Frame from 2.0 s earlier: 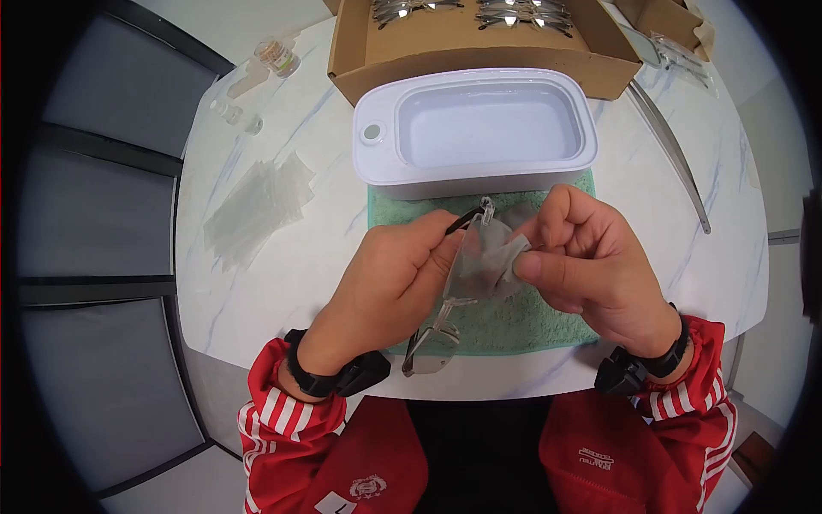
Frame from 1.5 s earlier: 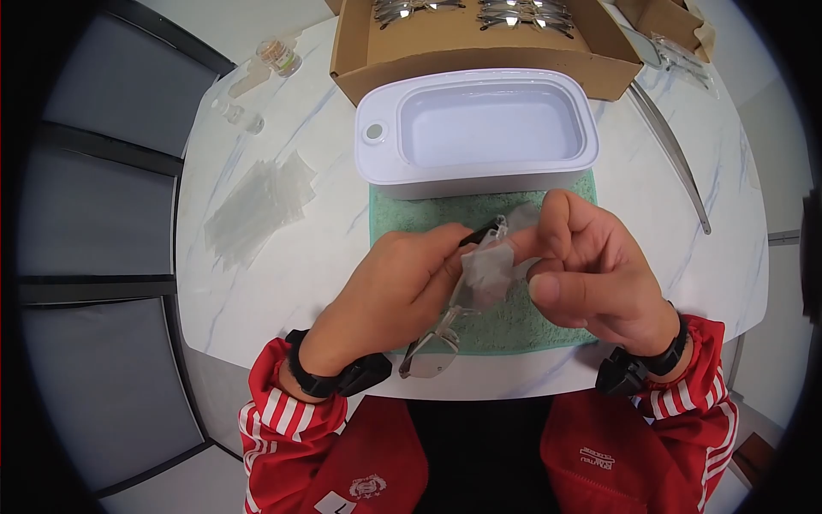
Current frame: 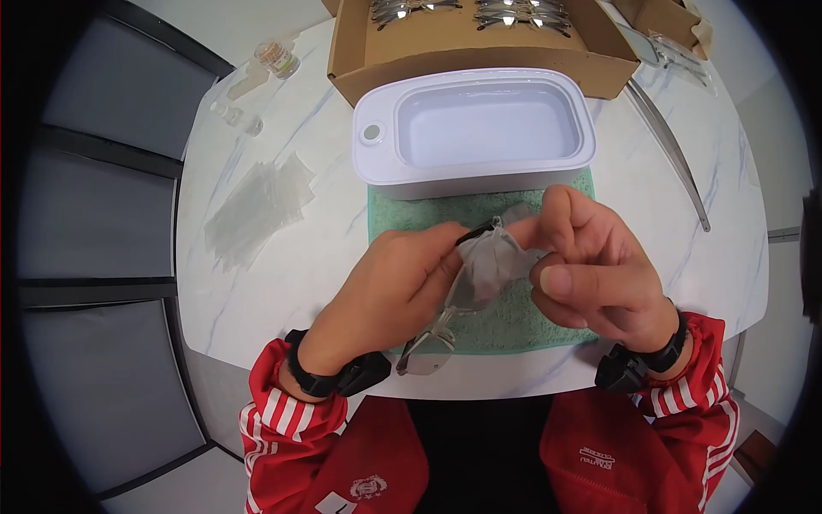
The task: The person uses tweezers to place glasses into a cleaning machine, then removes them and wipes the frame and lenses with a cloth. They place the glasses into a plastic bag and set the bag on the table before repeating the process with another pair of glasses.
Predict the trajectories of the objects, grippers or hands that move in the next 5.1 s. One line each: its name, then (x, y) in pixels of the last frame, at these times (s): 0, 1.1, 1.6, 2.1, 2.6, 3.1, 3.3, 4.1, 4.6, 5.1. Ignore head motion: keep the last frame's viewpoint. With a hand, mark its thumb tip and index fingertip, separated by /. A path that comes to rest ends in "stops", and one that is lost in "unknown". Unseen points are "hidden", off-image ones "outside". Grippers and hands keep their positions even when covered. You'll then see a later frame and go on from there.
eyeglasses with black temples: (446, 308) (457, 313) (444, 294) (456, 292) (461, 284) (461, 280) (442, 272) (480, 272) (491, 252) (489, 249)
grey cleaning cloth: (496, 258) (482, 270) (494, 257) (504, 247) (500, 249) (503, 244) (502, 250) (478, 258) (494, 257) (503, 256)
left hand: (458, 260)/(461, 259) (445, 269)/(464, 256) (454, 238)/(452, 247) (467, 240)/(454, 257) (461, 233)/(455, 249) (459, 229)/(460, 241) (448, 213)/(462, 232) (455, 222)/(461, 223) (459, 230)/(464, 223) (468, 241)/(461, 244)
right hand: (551, 277)/(574, 249) (553, 308)/(572, 277) (542, 274)/(565, 248) (545, 244)/(560, 221) (525, 277)/(536, 252) (530, 273)/(545, 253) (535, 254)/(537, 235) (516, 282)/(522, 245) (515, 266)/(544, 237) (515, 264)/(554, 239)

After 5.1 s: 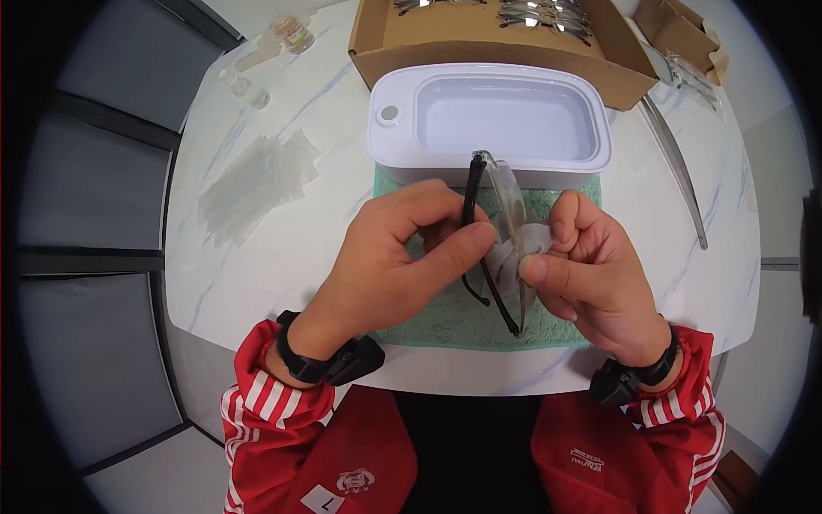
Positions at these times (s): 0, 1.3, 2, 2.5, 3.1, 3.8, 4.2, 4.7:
eyeglasses with black temples: (503, 244) (460, 209) (472, 230) (476, 229) (461, 226) (470, 239) (464, 231) (465, 232)
grey cleaning cloth: (518, 253) (511, 243) (518, 254) (521, 253) (514, 246) (501, 259) (506, 252) (509, 254)
left hand: (483, 234)/(473, 237) (441, 178)/(451, 206) (459, 202)/(465, 221) (476, 234)/(471, 223) (475, 223)/(469, 212) (482, 233)/(477, 229) (475, 223)/(473, 220) (477, 220)/(473, 214)
right hand: (530, 262)/(569, 241) (526, 287)/(530, 265) (529, 276)/(540, 254) (535, 275)/(547, 254) (537, 255)/(538, 238) (529, 294)/(532, 250) (536, 261)/(543, 236) (538, 245)/(524, 235)

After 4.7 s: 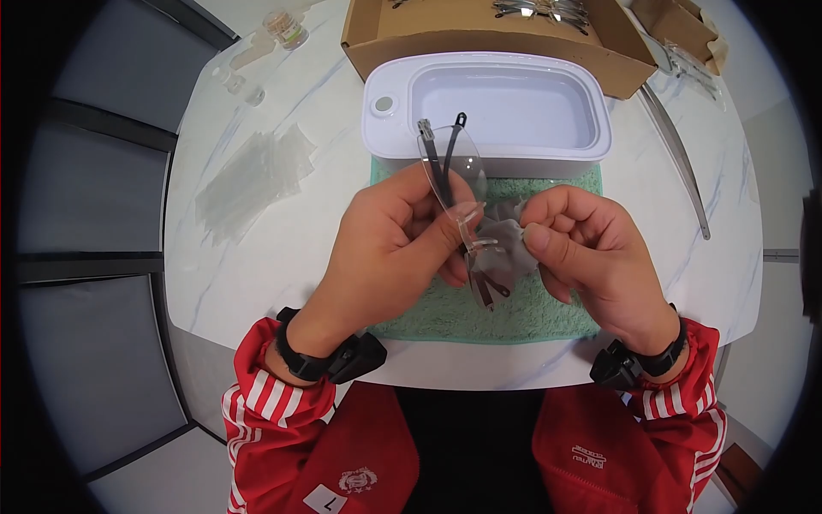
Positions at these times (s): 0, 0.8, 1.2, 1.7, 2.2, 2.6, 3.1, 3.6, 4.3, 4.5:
eyeglasses with black temples: (461, 222) (454, 225) (457, 222) (467, 231) (467, 222) (480, 212) (467, 216) (458, 216) (472, 220) (470, 220)
grey cleaning cloth: (506, 244) (499, 245) (497, 246) (489, 259) (489, 257) (497, 255) (491, 256) (485, 252) (491, 254) (494, 254)
left hand: (473, 210)/(469, 205) (475, 210)/(470, 216) (474, 208)/(472, 214) (478, 218)/(479, 225) (472, 209)/(470, 213) stops
right hand: (536, 235)/(522, 224) (525, 269)/(521, 242) (521, 271)/(517, 239) (516, 289)/(501, 250) (514, 297)/(499, 242) (520, 287)/(508, 231) (531, 269)/(511, 221) (535, 268)/(514, 232) (550, 265)/(529, 223) (550, 253)/(538, 222)

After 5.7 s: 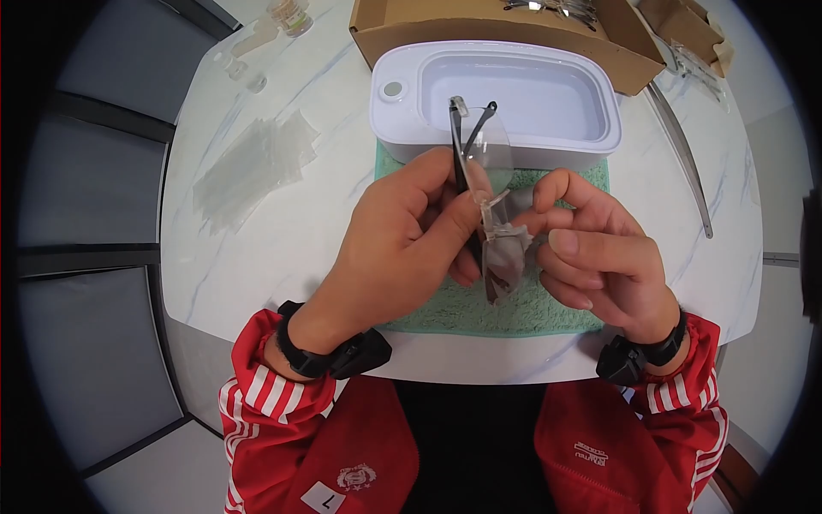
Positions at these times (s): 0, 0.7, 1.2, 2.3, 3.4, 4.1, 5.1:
eyeglasses with black temples: (482, 209) (496, 200) (503, 200) (449, 132) (464, 156) (495, 171) (478, 175)
grey cleaning cloth: (509, 242) (525, 229) (529, 228) (514, 190) (511, 189) (528, 193) (521, 202)
left hand: (484, 201)/(485, 194) (497, 187)/(497, 186) (500, 191)/(504, 192) (442, 103)/(446, 110) (470, 142)/(474, 142) (496, 170)/(497, 166) (484, 157)/(487, 155)
right hand: (560, 238)/(547, 205) (533, 244)/(549, 224) (521, 257)/(549, 237) (550, 197)/(558, 189) (527, 223)/(549, 212) (529, 228)/(552, 218) (549, 203)/(557, 197)

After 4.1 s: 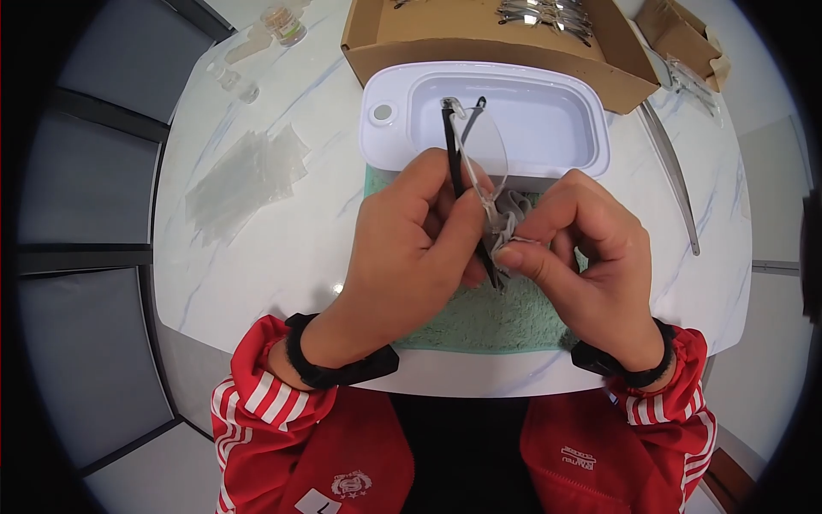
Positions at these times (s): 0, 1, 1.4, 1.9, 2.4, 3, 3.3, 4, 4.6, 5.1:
eyeglasses with black temples: (479, 199) (461, 205) (441, 201) (487, 251) (483, 242) (481, 241) (486, 233) (473, 256) (513, 308) (503, 292)
grey cleaning cloth: (511, 222) (502, 234) (496, 233) (522, 218) (510, 217) (512, 224) (509, 235) (493, 230) stops
left hand: (480, 199)/(482, 194) (467, 188)/(471, 184) (455, 179)/(462, 174) (491, 243)/(496, 240) (476, 228)/(489, 222) (476, 227)/(489, 221) (480, 222)/(492, 219) (489, 249)/(504, 246) (498, 303)/(508, 311) (496, 275)/(504, 290)
right hand: (512, 256)/(534, 247) (531, 235)/(540, 228) (523, 266)/(532, 253) (560, 209)/(567, 193) (525, 243)/(550, 224) (520, 246)/(549, 226) (525, 253)/(552, 224) (566, 213)/(558, 173) (532, 255)/(524, 234) (587, 185)/(564, 176)

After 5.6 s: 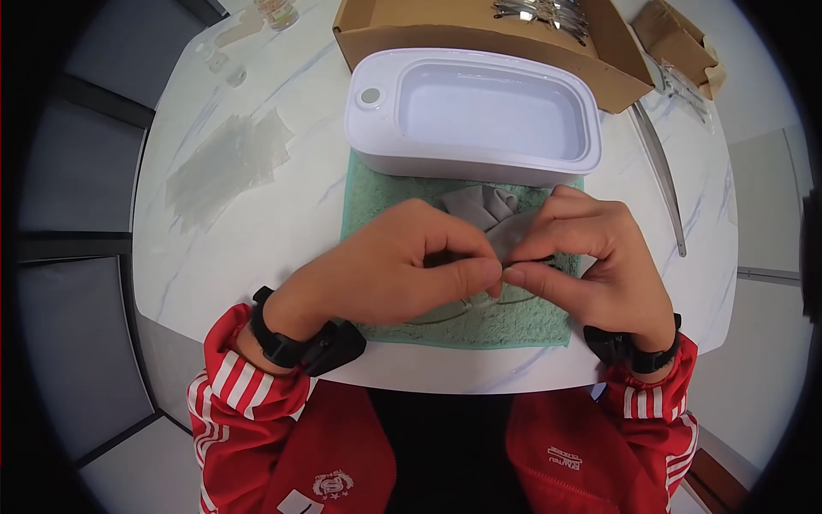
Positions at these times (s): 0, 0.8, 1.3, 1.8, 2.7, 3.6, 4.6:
left hand: (486, 280)/(483, 293) (470, 268)/(473, 266) (462, 247)/(463, 261) (460, 261)/(467, 269) (457, 287)/(457, 281) (467, 260)/(470, 267) (466, 283)/(474, 268)

